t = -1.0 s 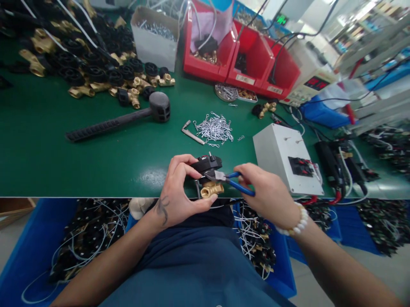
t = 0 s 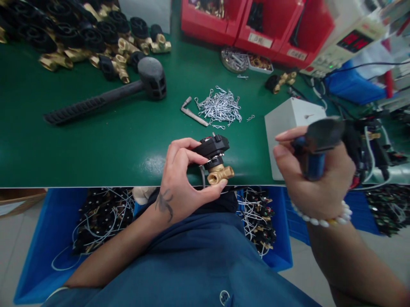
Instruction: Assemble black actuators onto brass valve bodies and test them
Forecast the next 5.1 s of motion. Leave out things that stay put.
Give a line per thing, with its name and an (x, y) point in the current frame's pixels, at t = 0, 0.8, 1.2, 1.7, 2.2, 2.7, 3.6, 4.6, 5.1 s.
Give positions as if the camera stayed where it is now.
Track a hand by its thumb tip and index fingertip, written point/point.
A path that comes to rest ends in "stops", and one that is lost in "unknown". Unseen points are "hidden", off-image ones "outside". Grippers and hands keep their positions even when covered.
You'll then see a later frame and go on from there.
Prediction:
blue-handled cutting pliers: (318, 147) (241, 165) (239, 167) (355, 143) (239, 168) (286, 155) (238, 167) (253, 161) (242, 166)
right hand: (267, 153)/(262, 141) (270, 157)/(259, 155) (262, 165)/(251, 161) (278, 153)/(271, 147) (261, 166)/(251, 162) (272, 157)/(264, 151) (261, 166)/(249, 164) (269, 161)/(261, 158) (255, 167)/(247, 162)

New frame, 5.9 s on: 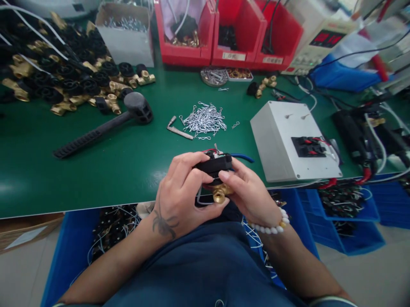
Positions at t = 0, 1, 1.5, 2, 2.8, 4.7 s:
black actuator with brass valve body: (215, 172) (200, 149) (199, 148) (202, 148) (209, 140) (191, 128)
left hand: (221, 191)/(213, 183) (200, 137)/(195, 138) (198, 139)/(191, 139) (201, 137)/(195, 135) (211, 146)/(200, 127) (179, 116)/(194, 124)

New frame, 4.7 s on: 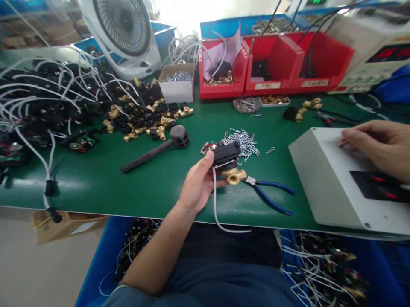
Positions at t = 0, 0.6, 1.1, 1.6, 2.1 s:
left hand: (216, 149)/(227, 154) (217, 151)/(232, 155) (214, 152)/(225, 150) (208, 147)/(220, 147) (200, 152)/(225, 150)

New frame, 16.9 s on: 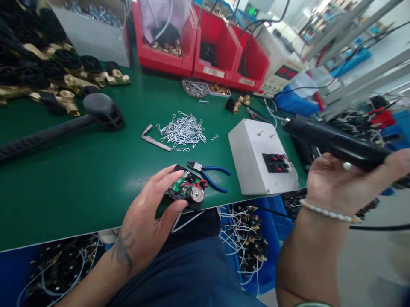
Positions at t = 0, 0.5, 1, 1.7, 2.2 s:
black actuator with brass valve body: (187, 188) (171, 175) (180, 162) (188, 171) (186, 170)
black electric screwdriver: (340, 143) (316, 145) hidden hidden hidden
left hand: (184, 198)/(184, 172) (173, 176)/(154, 154) (169, 147)/(182, 147) (168, 144)/(190, 158) (168, 150)/(182, 150)
right hand: (404, 151)/(357, 144) (300, 147)/(297, 148) (262, 123)/(261, 132) (256, 131)/(255, 126) (254, 129)/(257, 126)

